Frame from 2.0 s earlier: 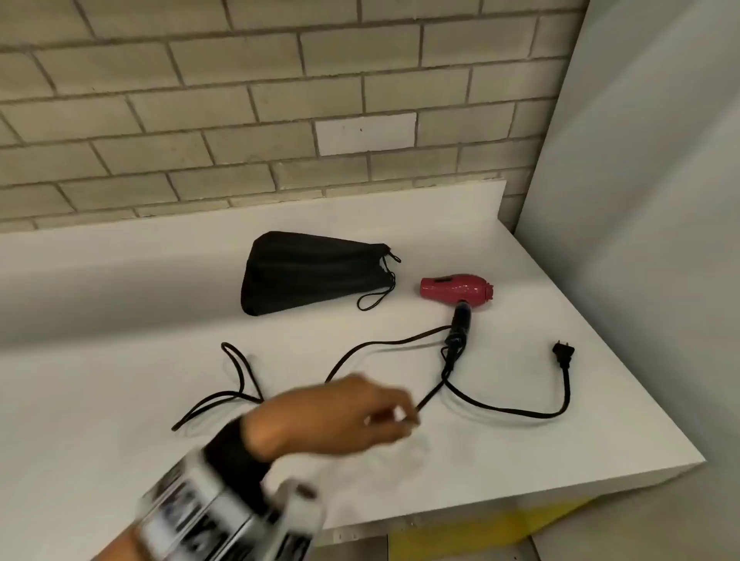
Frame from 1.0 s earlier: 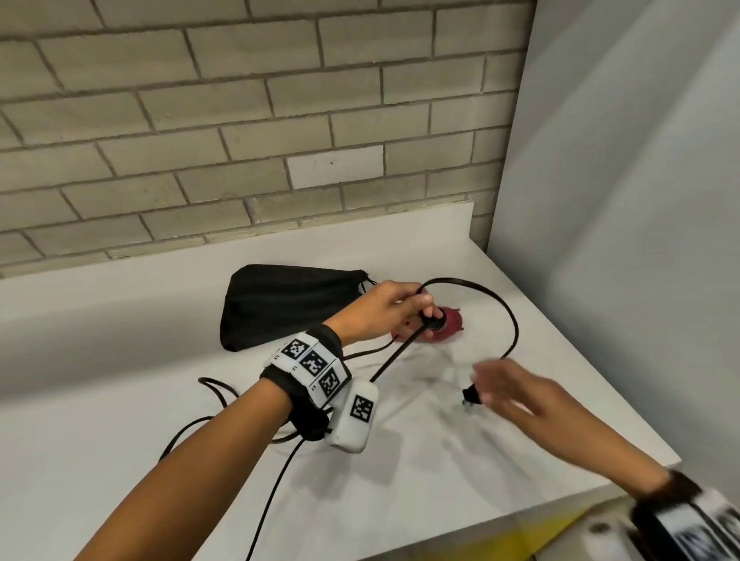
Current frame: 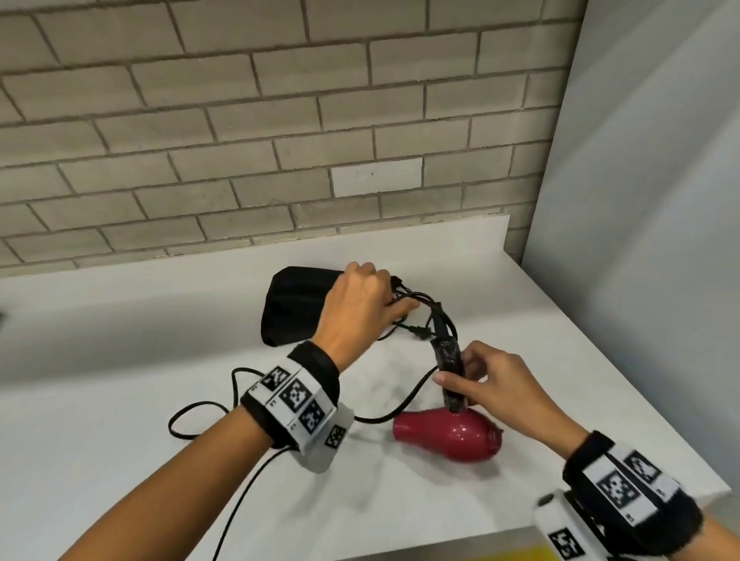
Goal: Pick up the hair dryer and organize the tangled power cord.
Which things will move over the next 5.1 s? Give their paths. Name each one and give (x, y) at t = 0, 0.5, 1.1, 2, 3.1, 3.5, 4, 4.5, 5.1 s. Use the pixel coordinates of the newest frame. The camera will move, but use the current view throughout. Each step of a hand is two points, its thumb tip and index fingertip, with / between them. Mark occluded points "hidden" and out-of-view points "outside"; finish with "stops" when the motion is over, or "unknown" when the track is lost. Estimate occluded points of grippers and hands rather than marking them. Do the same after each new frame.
red hair dryer with black handle: (451, 426) (420, 443) (330, 457) (283, 433) (283, 460) (270, 478) (306, 463) (345, 475) (382, 471)
black power cord with plug: (414, 318) (332, 341) (488, 285) (428, 406) (479, 309) (494, 408) (450, 361) (426, 431) (469, 451)
left hand: (418, 303)/(381, 304) (441, 331)/(437, 344) (381, 330)/(385, 349) (312, 321)/(298, 348) (274, 320)/(256, 349) (292, 325)/(276, 354) (315, 299)/(299, 332) (330, 297)/(324, 329) (409, 341)/(412, 388)
right hand: (434, 378)/(454, 373) (397, 398)/(433, 383) (514, 227)/(519, 245) (425, 315)/(427, 271) (572, 287)/(588, 302) (565, 414)/(537, 361) (456, 367)/(447, 382) (467, 430)/(437, 425) (386, 372)/(393, 361)

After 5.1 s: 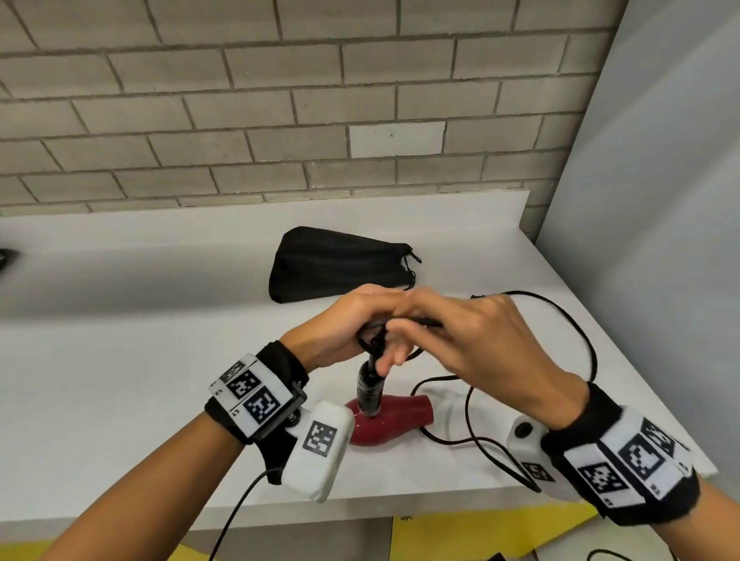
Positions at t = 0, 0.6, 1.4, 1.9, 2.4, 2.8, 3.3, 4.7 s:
red hair dryer with black handle: (382, 418) (318, 409) (260, 382) (344, 394) (310, 397) (294, 388) (310, 391) (390, 431)
black power cord with plug: (468, 405) (504, 260) (530, 308) (523, 294) (506, 264) (504, 288) (539, 301) (531, 401)
left hand: (418, 298)/(417, 343) (352, 270)/(332, 300) (256, 228)/(246, 256) (369, 251)/(354, 280) (345, 269)/(326, 297) (262, 239)/(278, 255) (288, 234)/(277, 259) (405, 270)/(413, 296)
right hand: (393, 323)/(401, 314) (525, 251)/(554, 268) (646, 335)/(601, 312) (391, 302)/(386, 240) (540, 257)/(568, 275) (618, 299)/(634, 319) outside (427, 393)/(420, 388)

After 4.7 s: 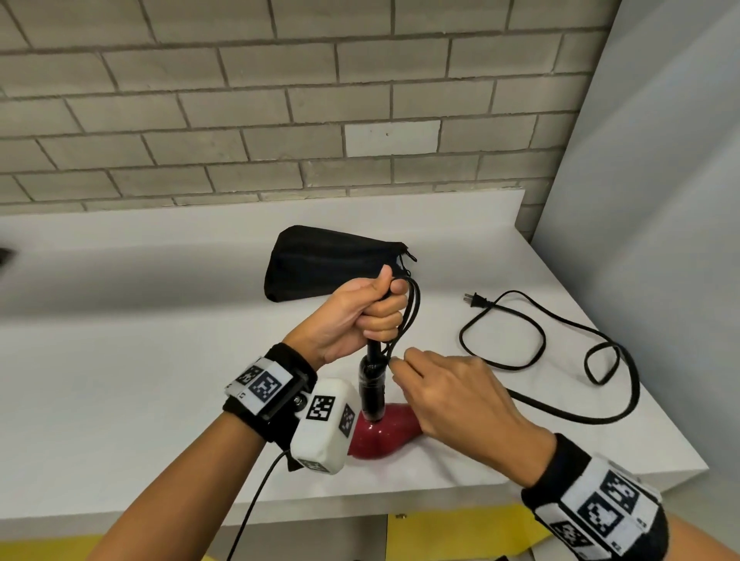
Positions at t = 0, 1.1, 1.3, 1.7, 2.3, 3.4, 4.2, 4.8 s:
red hair dryer with black handle: (380, 428) (402, 439) (400, 437) (387, 443) (378, 425) (391, 431) (398, 427) (386, 438)
black power cord with plug: (520, 398) (444, 333) (441, 328) (439, 336) (448, 282) (434, 337) (426, 325) (426, 316)
left hand: (396, 267)/(404, 293) (425, 278)/(422, 330) (431, 283)/(423, 329) (424, 295)/(413, 326) (377, 249)/(370, 280) (419, 300)/(422, 327) (409, 265)/(410, 307) (383, 259)/(382, 306)
right hand: (418, 390)/(412, 385) (416, 345)/(410, 310) (427, 330)/(414, 322) (435, 323)/(412, 321) (492, 332)/(481, 334) (399, 294)/(416, 282) (426, 282)/(419, 286) (445, 311)/(445, 314)

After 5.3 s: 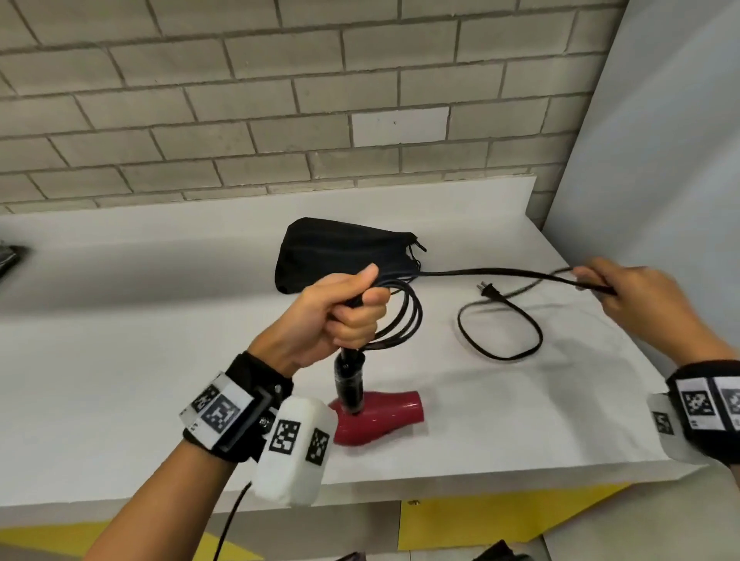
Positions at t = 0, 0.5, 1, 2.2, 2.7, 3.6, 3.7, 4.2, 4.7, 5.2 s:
red hair dryer with black handle: (369, 416) (359, 413) (374, 405) (401, 410) (419, 419) (411, 427) (412, 429) (381, 415) (401, 415) (417, 422)
black power cord with plug: (419, 298) (432, 278) (404, 281) (446, 323) (430, 302) (445, 318) (450, 323) (422, 299) (436, 314) (452, 365)
left hand: (378, 263)/(366, 298) (355, 256)/(351, 295) (359, 245)/(355, 278) (430, 269)/(433, 322) (401, 245)/(407, 293) (423, 276)/(420, 304) (428, 281)/(424, 310) (387, 256)/(377, 290) (405, 270)/(410, 291) (451, 284)/(441, 357)
right hand: (577, 269)/(591, 272) (604, 424)/(586, 344) (502, 313)/(487, 299) (419, 289)/(446, 282) (428, 294)/(423, 290) (453, 305)/(444, 305) (467, 316)/(469, 312) (649, 270)/(620, 282) (458, 450)/(459, 429) (417, 329)/(421, 321)

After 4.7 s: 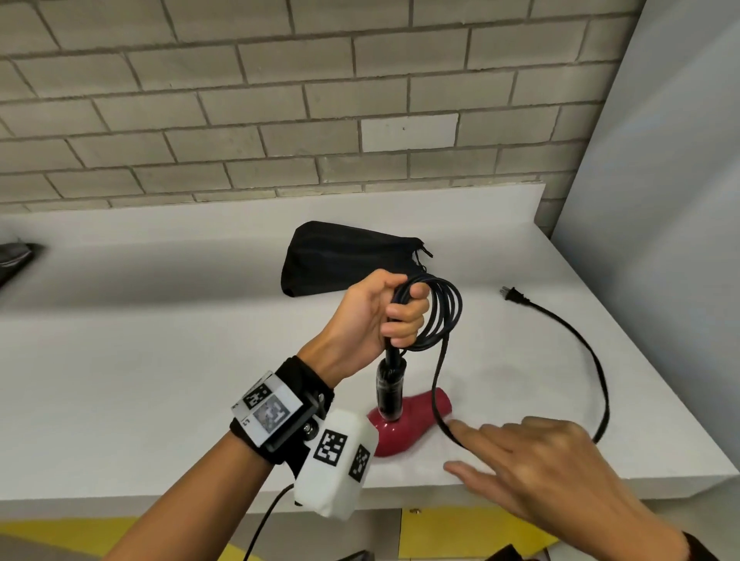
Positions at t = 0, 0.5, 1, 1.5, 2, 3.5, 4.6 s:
red hair dryer with black handle: (402, 422) (418, 431) (398, 408) (407, 420) (408, 421) (384, 406) (415, 426)
black power cord with plug: (439, 322) (454, 374) (456, 341) (453, 324) (455, 322) (412, 287) (464, 339)
left hand: (409, 276)/(414, 297) (455, 292)/(444, 365) (437, 300)/(412, 338) (447, 304)/(433, 341) (432, 282)/(403, 323) (373, 250)/(374, 270) (432, 273)/(455, 337)
right hand: (459, 460)/(461, 439) (420, 336)/(424, 329) (479, 371)/(455, 326) (458, 334)/(438, 296) (448, 323)/(440, 266) (546, 415)/(515, 397) (471, 288)/(461, 288)

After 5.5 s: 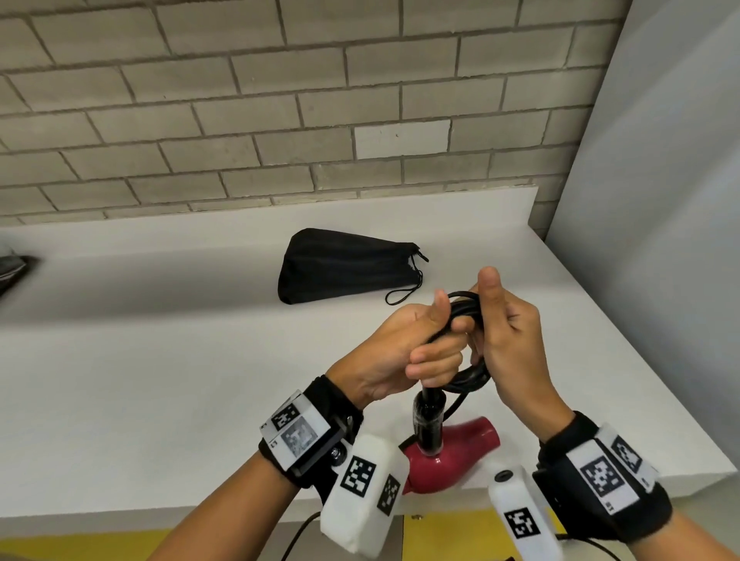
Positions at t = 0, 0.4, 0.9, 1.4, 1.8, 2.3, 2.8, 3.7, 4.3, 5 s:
red hair dryer with black handle: (442, 455) (418, 434) (351, 415) (395, 423) (393, 422) (397, 425) (395, 432) (403, 434) (403, 436) (400, 426)
black power cord with plug: (465, 353) (452, 345) (419, 336) (417, 314) (427, 323) (453, 351) (452, 361) (456, 361) (465, 363) (451, 339)
left hand: (448, 283)/(463, 335) (431, 269)/(429, 330) (407, 294)/(392, 330) (378, 259)/(394, 297) (402, 276)/(415, 300) (450, 305)/(460, 357) (432, 299)/(417, 349) (455, 335)/(402, 359) (472, 344)/(449, 374) (453, 308)/(435, 331)
right hand: (491, 278)/(464, 323) (468, 316)/(475, 332) (582, 298)/(567, 297) (512, 467)/(473, 415) (458, 490)/(429, 458) (433, 314)/(433, 305) (476, 306)/(479, 305) (459, 297)/(449, 304) (460, 319)/(459, 342) (472, 288)/(426, 349)

